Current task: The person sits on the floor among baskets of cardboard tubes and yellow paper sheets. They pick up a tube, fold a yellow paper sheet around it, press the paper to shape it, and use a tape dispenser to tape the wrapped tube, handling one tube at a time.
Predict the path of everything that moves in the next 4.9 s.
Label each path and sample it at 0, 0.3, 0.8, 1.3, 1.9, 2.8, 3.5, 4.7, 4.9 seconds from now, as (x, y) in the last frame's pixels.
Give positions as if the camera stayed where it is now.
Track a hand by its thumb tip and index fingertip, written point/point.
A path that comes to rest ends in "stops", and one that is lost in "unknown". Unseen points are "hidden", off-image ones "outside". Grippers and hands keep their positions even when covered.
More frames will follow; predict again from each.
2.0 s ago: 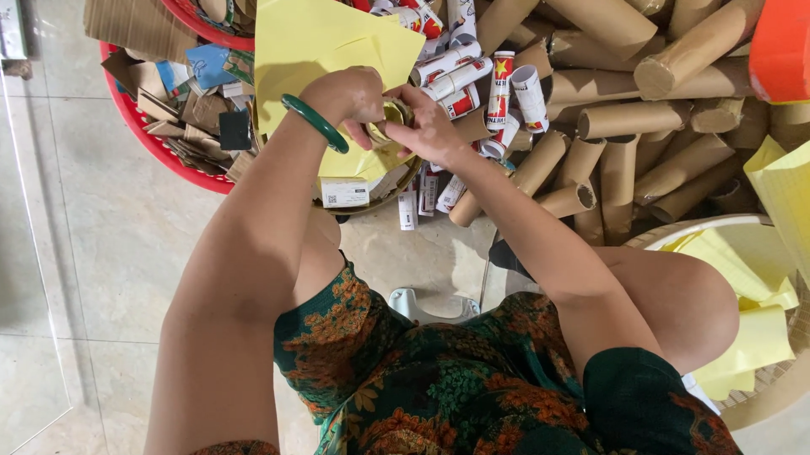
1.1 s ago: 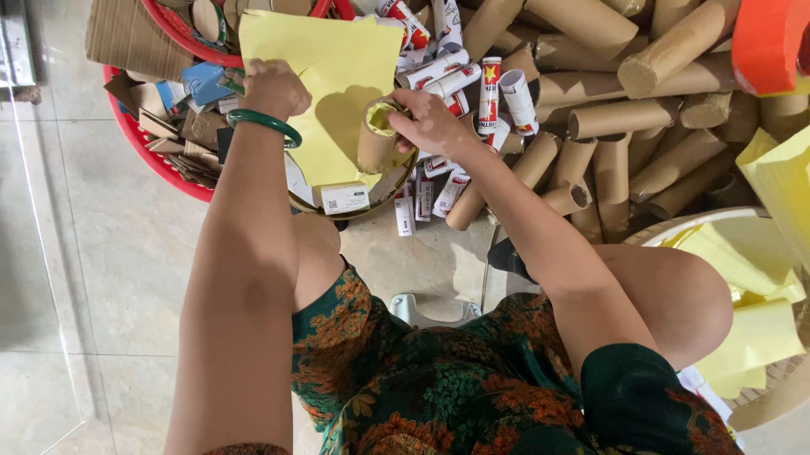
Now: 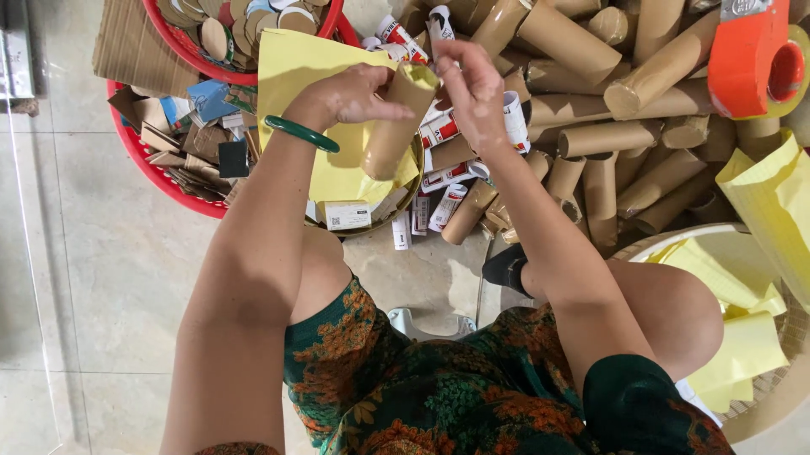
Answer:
brown cardboard tube with yellow lining: (399, 120) (378, 105) (362, 140) (371, 148) stops
white shipping label: (348, 215) (348, 215) (348, 215) (363, 173) (388, 102) (371, 51) (372, 55) (438, 40) (459, 33)
white label backing paper: hidden hidden hidden hidden hidden hidden hidden (412, 45) (388, 22)
stack of yellow paper sheets: (332, 114) (332, 114) (332, 114) (332, 104) (320, 138) stops
left hand: (408, 118)/(394, 87) (412, 73)/(407, 73) (374, 114)/(361, 89) (369, 94)/(350, 67) (408, 74)/(386, 58) (387, 45)/(374, 21) (387, 51)/(374, 24) (364, 26)/(367, 32) (340, 3)/(345, 6)
right hand: (439, 67)/(432, 56) (431, 59)/(430, 66) (398, 108)/(402, 101) (346, 212)/(328, 202) (412, 71)/(414, 70) (424, 75)/(421, 77) (423, 80)/(418, 81) (484, 51)/(480, 50) (501, 47)/(496, 46)

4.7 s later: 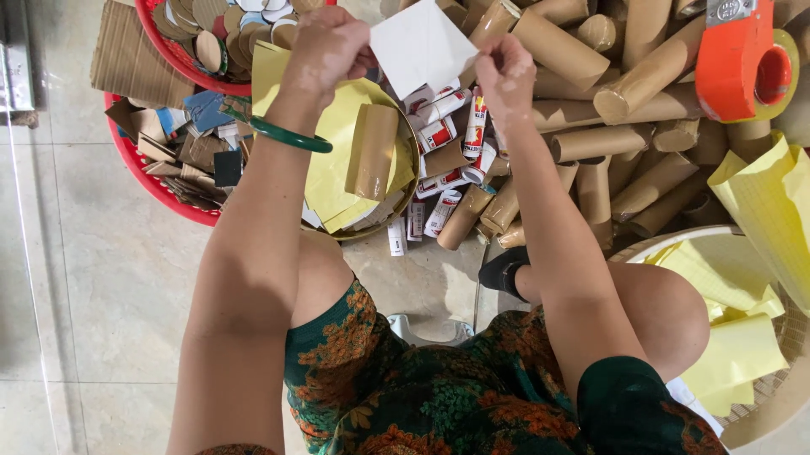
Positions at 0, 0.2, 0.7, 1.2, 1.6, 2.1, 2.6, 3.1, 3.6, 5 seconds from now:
brown cardboard tube with yellow lining: (372, 152) (372, 152) (372, 152) (372, 161) (372, 158) (372, 57) (379, 52) (395, 47) (428, 62) (431, 51)
white shipping label: (437, 45) (457, 39) (425, 22) (423, 54) (426, 45) (414, 66) (411, 60) (407, 55) (419, 87) (443, 69)
white label backing paper: (411, 51) (388, 29) (395, 19) hidden hidden hidden hidden hidden hidden hidden
left hand: (365, 32)/(368, 39) (342, 10)/(346, 12) (399, 33)/(403, 39) (384, 159)/(363, 126) (387, 147)/(369, 140) (362, 35)/(388, 36) (377, 20)/(393, 16) (383, 19)/(393, 18) (403, 41)/(428, 68) (389, 29)/(387, 4)
right hand: (482, 57)/(478, 56) (499, 53)/(494, 53) (442, 45)/(434, 38) (452, 45)/(448, 32) (450, 34)/(454, 14) (434, 55)/(438, 36) (433, 57)/(436, 39) (423, 60)/(434, 27) (426, 52)/(429, 24) (498, 26)/(477, 28)

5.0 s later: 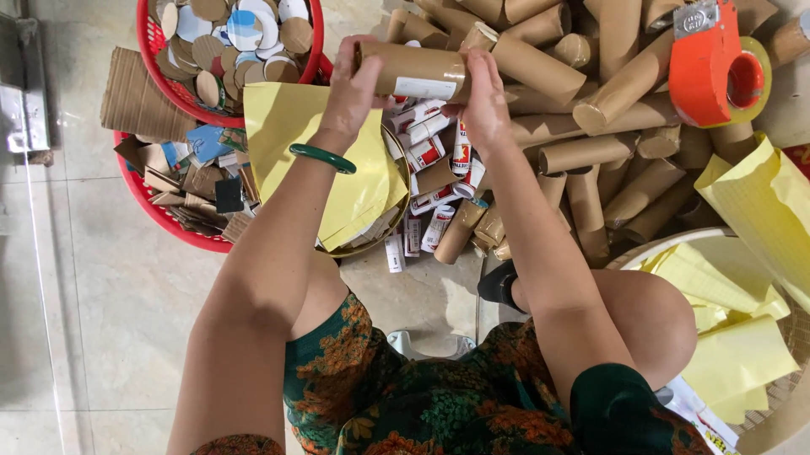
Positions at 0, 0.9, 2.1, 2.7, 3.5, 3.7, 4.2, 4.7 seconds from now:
brown cardboard tube with yellow lining: (415, 73) (406, 79) (374, 105) (342, 144) (414, 127) (412, 129) (360, 121) (346, 138)
white shipping label: (425, 88) (410, 105) (369, 132) (337, 161) (401, 151) (400, 152) (353, 139) hidden
orange tape dispenser: (714, 66) (714, 66) (714, 66) (718, 72) (703, 95) (700, 93) (650, 44) (350, 137)
left hand: (378, 57)/(375, 36) (377, 32)/(378, 37) (397, 92)/(365, 46) (344, 149)/(338, 107) (421, 133)/(419, 88) (422, 134)/(420, 87) (375, 118)/(361, 65) (346, 158)/(338, 117)
right hand: (475, 51)/(458, 54) (464, 64)/(444, 71) (459, 73)/(448, 69) (666, 98)/(735, 71) (633, 113)/(718, 79) (628, 115)/(714, 80) (610, 63)/outside (382, 148)/(400, 97)

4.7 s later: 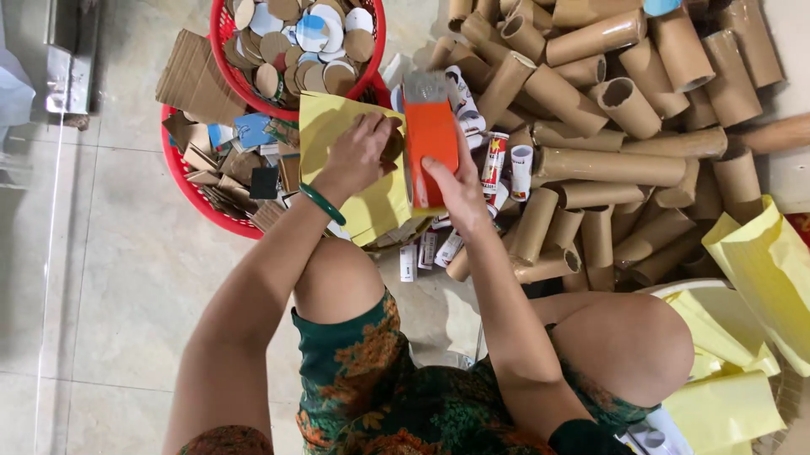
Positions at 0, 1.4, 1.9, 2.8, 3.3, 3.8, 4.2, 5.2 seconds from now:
orange tape dispenser: (430, 142) (431, 146) (435, 151) (433, 154) (434, 152) (439, 150) (442, 157) (466, 166)
white and brown cardboard disc: hidden hidden (323, 45) (310, 35) (303, 59) (391, 114) (401, 142) (394, 130)
left hand: (385, 163)/(386, 125) (326, 59)/(321, 59) (303, 45)/(297, 42) (295, 39)/(285, 42) (305, 62)/(296, 53) (382, 104)/(379, 95) (398, 158)/(405, 117) (396, 151)/(391, 113)
right hand: (428, 159)/(452, 116) (428, 161)/(453, 140) (434, 161)/(456, 137) (432, 161)/(453, 142) (431, 161)/(454, 140) (434, 158)/(458, 141) (435, 161)/(460, 142) (456, 163)/(479, 136)

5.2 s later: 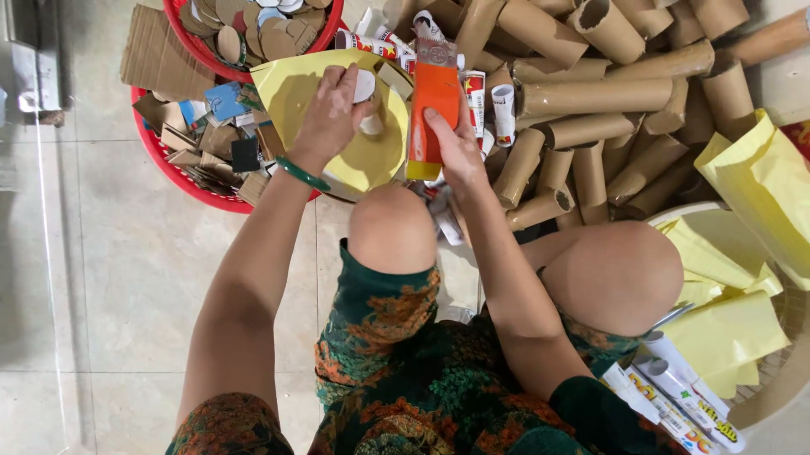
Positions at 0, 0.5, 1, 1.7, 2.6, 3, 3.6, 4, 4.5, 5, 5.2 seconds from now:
brown cardboard tube with yellow lining: (367, 109) (387, 108) (403, 116) (413, 112) (382, 108) (414, 111) (379, 116) (413, 97) (434, 137) (443, 138) (438, 131)
white shipping label: hidden hidden hidden hidden hidden hidden (391, 120) (420, 100) hidden hidden hidden
orange tape dispenser: (434, 110) (439, 97) (446, 97) (454, 101) (457, 80) (466, 66) (479, 75) (497, 73) (512, 88) (509, 100) (508, 97)
white and brown cardboard disc: (361, 86) (383, 90) (403, 105) (412, 102) (377, 94) (415, 96) (354, 102) (376, 76) (425, 118) (446, 126) (441, 120)
left hand: (368, 108)/(354, 68) (386, 112)/(374, 68) (402, 128)/(393, 79) (407, 131)/(402, 80) (386, 111)/(366, 72) (418, 114)/(399, 68) (371, 106)/(344, 79) (388, 73)/(360, 60) (434, 134)/(427, 89) (445, 149)/(449, 101) (439, 144)/(440, 95)
right hand: (430, 111)/(452, 77) (434, 105)/(457, 66) (441, 108)/(462, 67) (449, 113)/(473, 73) (459, 89)/(478, 53) (458, 77)/(479, 31) (481, 80)/(499, 45) (503, 73)/(520, 42) (516, 89)/(536, 57) (507, 105)/(532, 64) (507, 105)/(533, 64)

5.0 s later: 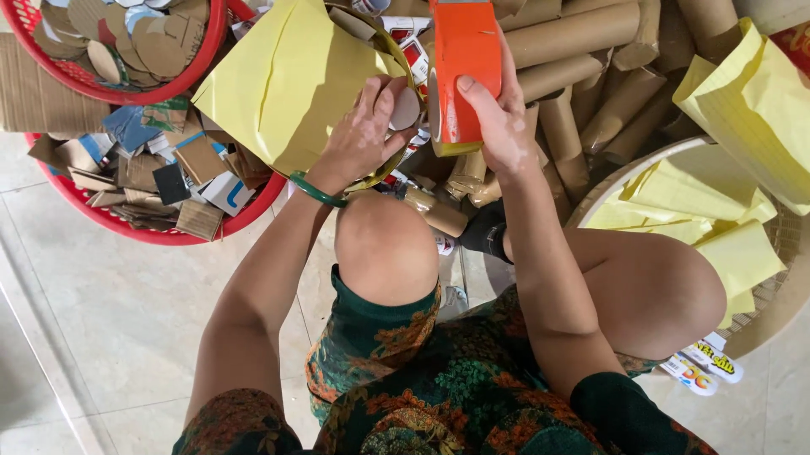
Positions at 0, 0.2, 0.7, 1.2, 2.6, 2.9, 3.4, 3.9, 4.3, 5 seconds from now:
brown cardboard tube with yellow lining: (402, 121) (395, 114) (387, 103) (448, 129) (412, 161) (422, 155) (427, 156) (427, 154) stops
white shipping label: hidden hidden (393, 116) (446, 139) hidden hidden hidden hidden hidden hidden
orange tape dispenser: (466, 72) (464, 68) (465, 69) (521, 74) (469, 148) (493, 150) (490, 151) (486, 150) (476, 162) (483, 200)
white and brown cardboard disc: (402, 109) (395, 102) (373, 77) (455, 91) (411, 150) (422, 146) stops
left hand: (407, 133)/(400, 79) (400, 128)/(389, 74) (391, 101)/(369, 48) (457, 115)/(455, 66) (420, 161)/(405, 129) (414, 158)/(417, 125) (436, 159)/(420, 125) (433, 158)/(417, 122) (414, 107)/(410, 104) (421, 107)/(420, 114)
right hand: (463, 81)/(487, 21) (464, 81)/(488, 20) (467, 70)/(490, 12) (521, 69)/(549, 18) (468, 168)/(486, 126) (487, 171)/(511, 129) (490, 179)/(508, 135) (486, 175)/(503, 130) (478, 186)/(489, 137) (481, 207)/(488, 171)

